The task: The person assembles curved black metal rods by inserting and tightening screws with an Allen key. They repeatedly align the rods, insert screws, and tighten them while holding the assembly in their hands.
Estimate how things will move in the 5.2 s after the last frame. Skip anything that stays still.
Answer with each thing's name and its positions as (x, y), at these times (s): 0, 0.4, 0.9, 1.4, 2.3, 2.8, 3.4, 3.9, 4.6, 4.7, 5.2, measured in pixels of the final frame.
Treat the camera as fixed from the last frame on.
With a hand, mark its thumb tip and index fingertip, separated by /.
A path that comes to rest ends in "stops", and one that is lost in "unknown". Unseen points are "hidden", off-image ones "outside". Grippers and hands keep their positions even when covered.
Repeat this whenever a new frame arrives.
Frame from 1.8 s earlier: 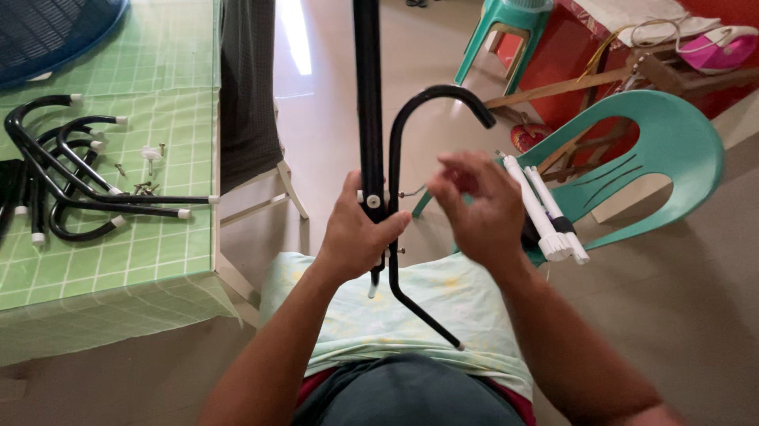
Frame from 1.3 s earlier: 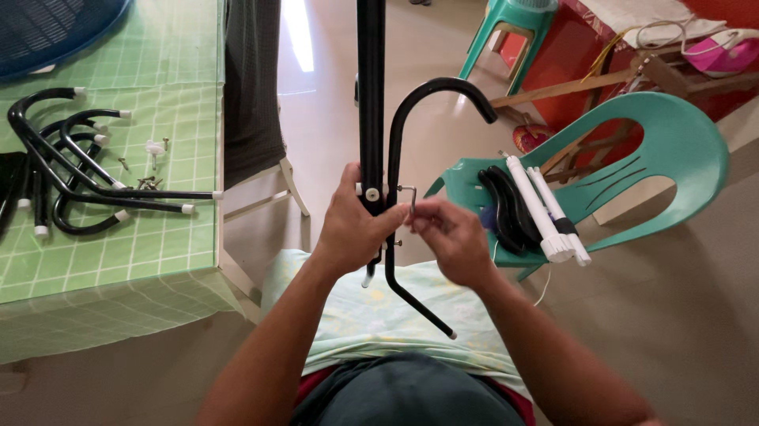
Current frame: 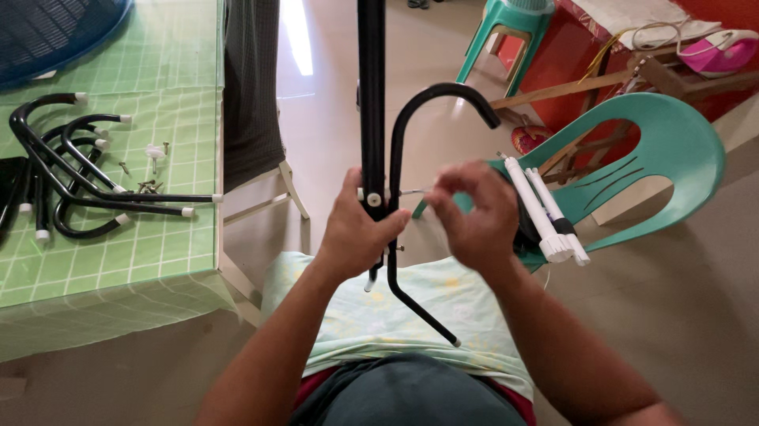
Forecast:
black pole with attached hooks: (372, 156) (372, 157) (377, 160) (329, 166) (194, 176) (297, 135) (333, 121) (346, 105) (339, 115) (329, 109) (339, 120)
silver Allen key: (421, 192) (417, 176) (419, 189) (376, 205) (305, 250) (374, 235) (396, 224) (411, 216) (398, 212) (395, 214) (397, 222)
small metal screw: (397, 193) (398, 194) (403, 199) (359, 202) hidden hidden hidden hidden hidden hidden hidden
small metal screw: (400, 248) (401, 250) (403, 262) (365, 258) (284, 256) (359, 243) (377, 220) (394, 209) (385, 220) (380, 213) (382, 225)
left hand: (407, 212)/(383, 184) (407, 214)/(383, 185) (413, 222)/(394, 189) (370, 221)/(345, 193) (252, 203)/(233, 191) (342, 176)/(332, 168) (375, 166)/(350, 148) (388, 153)/(364, 139) (381, 163)/(359, 149) (371, 157)/(352, 145) (381, 168)/(360, 156)
right hand: (427, 195)/(437, 184) (413, 163)/(420, 159) (406, 204)/(417, 169) (365, 202)/(377, 220) (306, 258)/(300, 247) (366, 238)/(361, 232) (403, 261)/(403, 231) (414, 220)/(403, 228) (400, 204)/(394, 196) (401, 228)/(394, 213) (401, 220)/(406, 215)

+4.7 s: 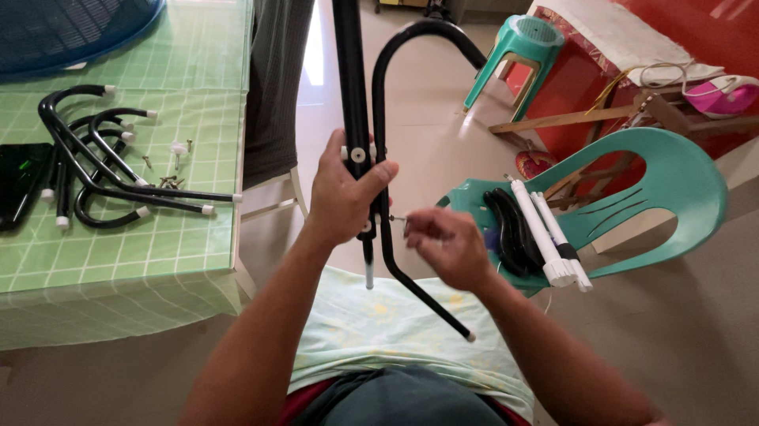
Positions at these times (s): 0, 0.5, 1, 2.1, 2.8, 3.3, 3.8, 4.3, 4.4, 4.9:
black pole with attached hooks: (355, 115) (363, 126) (354, 109) (389, 129) (275, 150) (76, 202) (91, 202) (89, 196) (103, 186) (285, 133)
curved black hook rod: (85, 154) (85, 154) (85, 154) (85, 154) (85, 154) (85, 154) (96, 177) (127, 79) (164, 87) (339, 165)
silver Allen key: (406, 220) (411, 227) (414, 222) (422, 233) (341, 252) hidden hidden hidden hidden hidden
small metal screw: (391, 218) (397, 229) (397, 212) (410, 239) hidden hidden hidden hidden hidden hidden
left hand: (391, 163)/(373, 150) (399, 174)/(379, 161) (397, 153)/(377, 137) (419, 180)/(405, 163) (305, 201)/(290, 174) (143, 250)/(121, 221) (160, 249)/(131, 206) (163, 243)/(136, 203) (180, 233)/(147, 192) (340, 187)/(299, 148)
right hand: (411, 234)/(405, 219) (416, 225)/(420, 221) (419, 231)/(416, 208) (413, 240)/(428, 224) (336, 245)/(337, 249) (233, 208)/(233, 205) (210, 212)/(217, 208) (255, 186)/(258, 180) (294, 210)/(293, 203) (424, 278)/(413, 261)

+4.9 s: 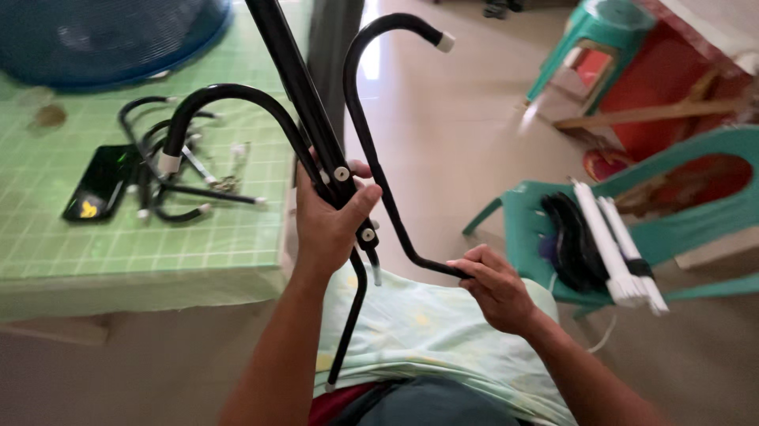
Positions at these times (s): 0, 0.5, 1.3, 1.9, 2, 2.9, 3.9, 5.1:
black pole with attached hooks: (321, 135) (355, 134) (325, 143) (178, 199) (173, 200) (225, 187) (405, 171) (415, 170)
curved black hook rod: (375, 166) (397, 166) (366, 174) (219, 207) (211, 207) (240, 207) (434, 222) (444, 222)
left hand: (374, 188)/(336, 149) (421, 193)/(381, 141) (388, 189)/(348, 146) (264, 229)/(248, 222) (260, 227)/(240, 219) (287, 222)/(255, 190) (443, 232)/(411, 189) (453, 234)/(425, 194)
right hand: (462, 281)/(451, 263) (476, 285)/(467, 265) (454, 277)/(447, 255) (327, 189)/(327, 181) (294, 175)/(286, 162) (297, 160)/(298, 158) (441, 201)/(442, 217) (482, 204)/(473, 196)

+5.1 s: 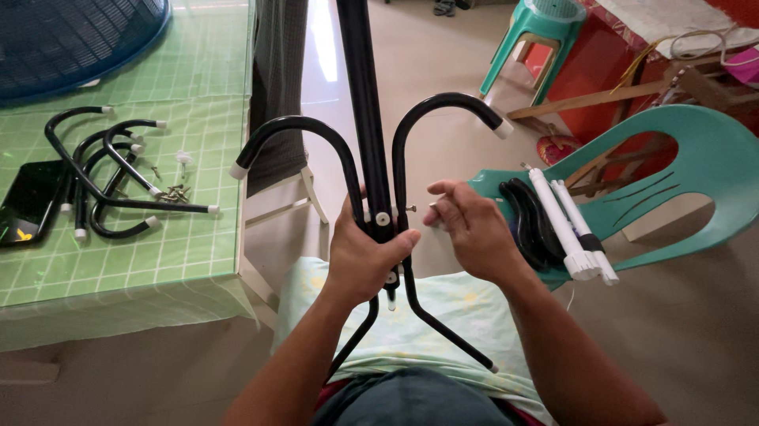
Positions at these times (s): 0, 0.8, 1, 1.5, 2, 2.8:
black pole with attached hooks: (375, 172) (379, 174) (378, 175) (386, 173) (379, 163) (352, 160)
curved black hook rod: (402, 222) (406, 224) (405, 224) (411, 224) (405, 212) (380, 206)
silver Allen key: (432, 208) (433, 208) (433, 211) (442, 199) (431, 212) (405, 205)
small metal screw: (410, 208) (414, 211) (414, 212) (420, 211) (414, 196) (388, 193)
left hand: (416, 233)/(387, 195) (419, 234)/(390, 197) (420, 237)/(394, 200) (422, 238)/(399, 201) (418, 219)/(384, 178) (392, 217)/(357, 177)
right hand: (444, 201)/(435, 194) (431, 206)/(434, 205) (431, 206)/(433, 207) (430, 202)/(435, 206) (429, 213)/(438, 189) (416, 211)/(401, 221)

